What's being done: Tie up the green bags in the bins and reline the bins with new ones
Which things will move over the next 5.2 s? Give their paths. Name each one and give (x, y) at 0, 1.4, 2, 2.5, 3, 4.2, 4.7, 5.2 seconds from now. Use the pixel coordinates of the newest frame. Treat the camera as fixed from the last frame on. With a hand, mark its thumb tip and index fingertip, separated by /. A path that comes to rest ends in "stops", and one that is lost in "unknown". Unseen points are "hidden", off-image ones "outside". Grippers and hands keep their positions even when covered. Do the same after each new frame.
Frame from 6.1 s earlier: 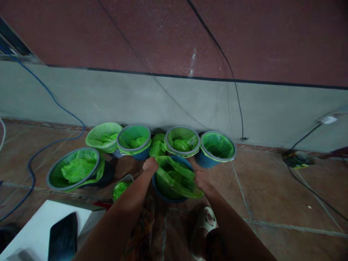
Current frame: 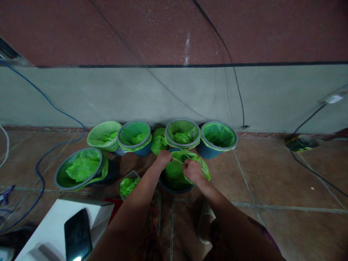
left hand: (172, 156)/(173, 157) (185, 160)/(187, 162) (188, 159)/(188, 167) (184, 162)/(185, 164) (185, 158)/(189, 161) (177, 150)/(178, 156) (194, 162)/(192, 165) (189, 156)/(189, 164)
right hand: (186, 167)/(184, 169) (195, 151)/(191, 152) (186, 157)/(185, 159) (189, 168)/(193, 175) (186, 158)/(185, 160) (197, 150)/(199, 157) (189, 152)/(191, 161) (188, 154)/(188, 156)

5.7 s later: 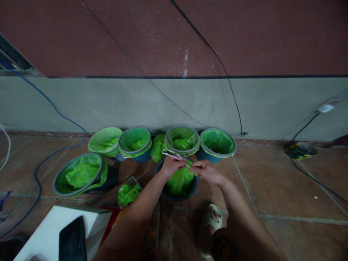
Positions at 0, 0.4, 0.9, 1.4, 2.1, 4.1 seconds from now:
right hand: (190, 169)/(192, 174) (194, 160)/(192, 161) (186, 160)/(189, 167) (188, 161)/(190, 166) (187, 164)/(188, 167) (184, 174)/(182, 155)

